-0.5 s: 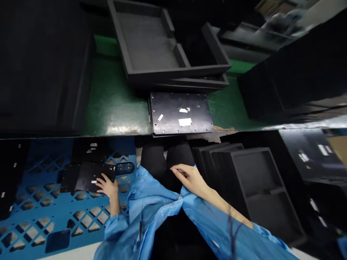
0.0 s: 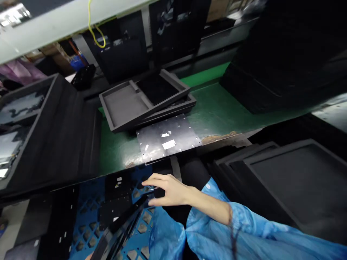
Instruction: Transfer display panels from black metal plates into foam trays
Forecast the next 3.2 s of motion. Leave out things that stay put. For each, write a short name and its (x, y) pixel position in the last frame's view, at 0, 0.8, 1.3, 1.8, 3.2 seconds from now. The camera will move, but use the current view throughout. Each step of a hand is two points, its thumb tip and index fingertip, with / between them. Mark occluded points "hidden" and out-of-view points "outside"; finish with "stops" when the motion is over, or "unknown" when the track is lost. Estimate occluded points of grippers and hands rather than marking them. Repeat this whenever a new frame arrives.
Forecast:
black metal plate with stickers: (131, 191) (172, 135) (173, 135) (173, 142) (172, 137)
right hand: (153, 207)/(144, 186) (211, 137)/(204, 133) (205, 170)/(200, 168) (207, 161)/(201, 165) (210, 153)/(206, 153)

